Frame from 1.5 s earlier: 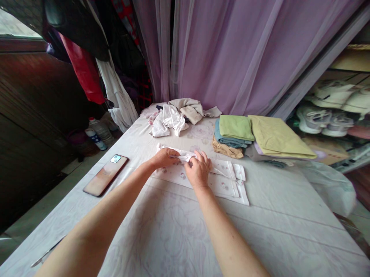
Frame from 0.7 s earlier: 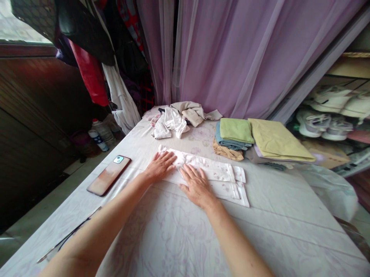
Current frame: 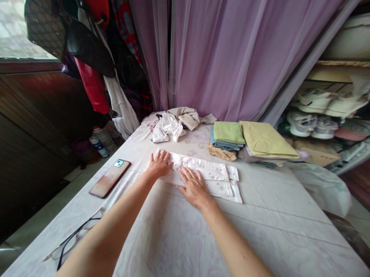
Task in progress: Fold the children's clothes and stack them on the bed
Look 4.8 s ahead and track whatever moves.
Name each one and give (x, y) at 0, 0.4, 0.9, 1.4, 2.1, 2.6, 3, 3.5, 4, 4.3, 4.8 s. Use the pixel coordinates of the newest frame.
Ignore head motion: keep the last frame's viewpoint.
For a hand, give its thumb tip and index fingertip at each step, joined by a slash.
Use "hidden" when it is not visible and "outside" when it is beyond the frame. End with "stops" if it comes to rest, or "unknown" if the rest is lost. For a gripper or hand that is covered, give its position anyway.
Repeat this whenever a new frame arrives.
left hand: (173, 162)/(171, 153) (182, 167)/(181, 158) (195, 168)/(193, 159) (195, 168)/(190, 158) (174, 159)/(171, 153) (156, 151)/(156, 152) (161, 154)/(159, 155) (178, 166)/(174, 157) (157, 159)/(162, 157) stops
right hand: (178, 185)/(178, 170) (192, 180)/(190, 172) (202, 171)/(207, 163) (217, 173)/(222, 167) (218, 173)/(223, 167) (218, 174)/(222, 168) (218, 174)/(222, 168) (218, 174)/(223, 168) (220, 175)/(222, 168) (195, 176)/(194, 174) (182, 176)/(182, 179)

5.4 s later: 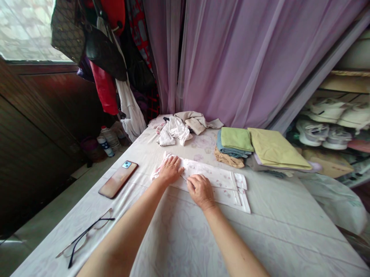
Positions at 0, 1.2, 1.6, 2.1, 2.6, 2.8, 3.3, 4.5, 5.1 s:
pale pink patterned child's shirt: (199, 177) (199, 178) (196, 177) (197, 176) (199, 176) (198, 175) (202, 178) (201, 179) (216, 176)
left hand: (183, 169)/(182, 162) (186, 166)/(181, 157) (165, 162)/(159, 160) (201, 195)/(201, 180) (228, 205)/(229, 195) (234, 206)/(234, 198) (183, 174)/(180, 165) (188, 169)/(184, 169) (216, 199)/(219, 176)
right hand: (190, 180)/(187, 180) (230, 182)/(230, 174) (231, 182)/(231, 175) (240, 183)/(242, 179) (242, 177)/(239, 170) (240, 175)/(238, 170) (250, 188)/(247, 180) (210, 170)/(207, 166) (223, 173)/(217, 161)

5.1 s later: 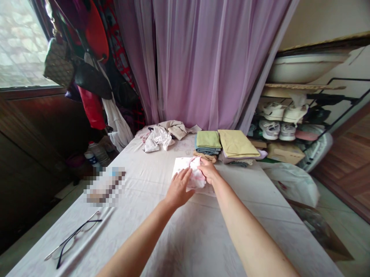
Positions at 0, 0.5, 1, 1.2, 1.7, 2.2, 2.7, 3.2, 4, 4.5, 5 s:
pale pink patterned child's shirt: (191, 172) (200, 175) (200, 178) (199, 178) (187, 167) (183, 174) (183, 173) (183, 174) (182, 177) (180, 187) (181, 197)
left hand: (191, 190)/(192, 171) (194, 186)/(200, 181) (187, 165)/(187, 159) (189, 164)/(185, 162) (177, 166)/(172, 163) (172, 181)/(170, 177) (172, 179)/(170, 177) (176, 180)/(173, 175) (174, 176)/(175, 175) (171, 213)/(178, 198) (171, 230)/(171, 233)
right hand: (196, 169)/(193, 160) (210, 173)/(209, 162) (219, 174)/(221, 171) (210, 179)/(216, 179) (198, 157)/(197, 153) (197, 181)/(199, 179) (195, 180)/(198, 173) (194, 182)/(197, 175) (191, 179)/(189, 171) (193, 210)/(192, 190) (193, 223)/(193, 222)

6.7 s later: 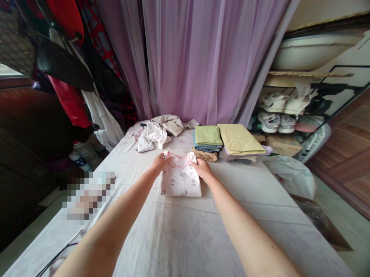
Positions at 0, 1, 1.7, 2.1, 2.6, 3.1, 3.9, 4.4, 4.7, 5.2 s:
left hand: (173, 156)/(170, 158) (180, 181)/(179, 170) (174, 168)/(172, 158) (185, 166)/(188, 159) (193, 166)/(194, 159) (179, 191)/(179, 177) (169, 195)/(167, 182) (166, 195)/(165, 183) (166, 196)/(166, 184) (181, 195)/(185, 183)
right hand: (190, 162)/(190, 164) (182, 185)/(181, 174) (182, 185)/(181, 174) (197, 178)/(192, 177) (195, 180)/(191, 181) (187, 185)/(185, 175) (202, 203)/(197, 193) (202, 203)/(196, 192) (196, 196)/(192, 186) (198, 188)/(193, 187)

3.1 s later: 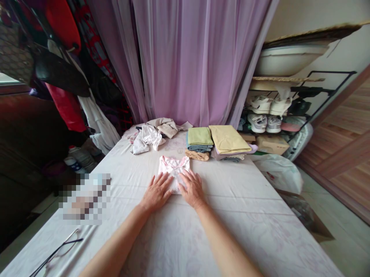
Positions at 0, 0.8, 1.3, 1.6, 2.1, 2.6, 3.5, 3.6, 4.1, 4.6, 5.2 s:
left hand: (172, 190)/(173, 176) (163, 194)/(161, 182) (160, 194)/(159, 183) (160, 195)/(161, 184) (175, 194)/(178, 182) (176, 193)/(177, 178) (173, 197)/(174, 183) (170, 192)/(171, 182) (161, 178)/(159, 177) (163, 175)/(159, 175) (169, 166)/(168, 174)
right hand: (180, 184)/(178, 175) (195, 200)/(190, 191) (194, 200)/(189, 191) (189, 194)/(185, 185) (190, 186)/(186, 186) (190, 188)/(184, 182) (181, 197)/(177, 188) (183, 195)/(178, 189) (190, 188)/(186, 185) stops

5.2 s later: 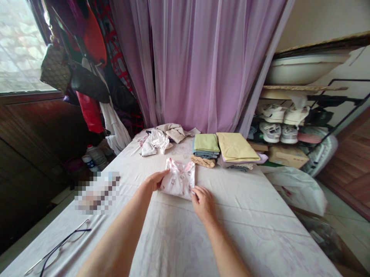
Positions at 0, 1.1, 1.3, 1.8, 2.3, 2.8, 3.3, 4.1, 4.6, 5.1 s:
pale pink patterned child's shirt: (178, 178) (180, 140) (182, 150) stops
white child's garment: (159, 141) (159, 141) (159, 141) (159, 141) (154, 140) (168, 154) (171, 166) (184, 173) (188, 176) (191, 178)
left hand: (174, 169)/(173, 177) (174, 136)/(172, 134) (178, 150)/(174, 144) (182, 157)/(181, 151) (153, 141)/(157, 143) (184, 178)/(181, 179) (164, 180)/(165, 180) (164, 184)/(166, 183) (166, 167)/(167, 164) unknown
right hand: (194, 194)/(189, 190) (203, 183)/(198, 181) (202, 183)/(197, 182) (202, 183)/(197, 182) (202, 183)/(197, 182) (202, 182)/(198, 182) (189, 191)/(188, 188) (226, 198)/(224, 196) (233, 199)/(231, 196) (233, 196)/(230, 195)

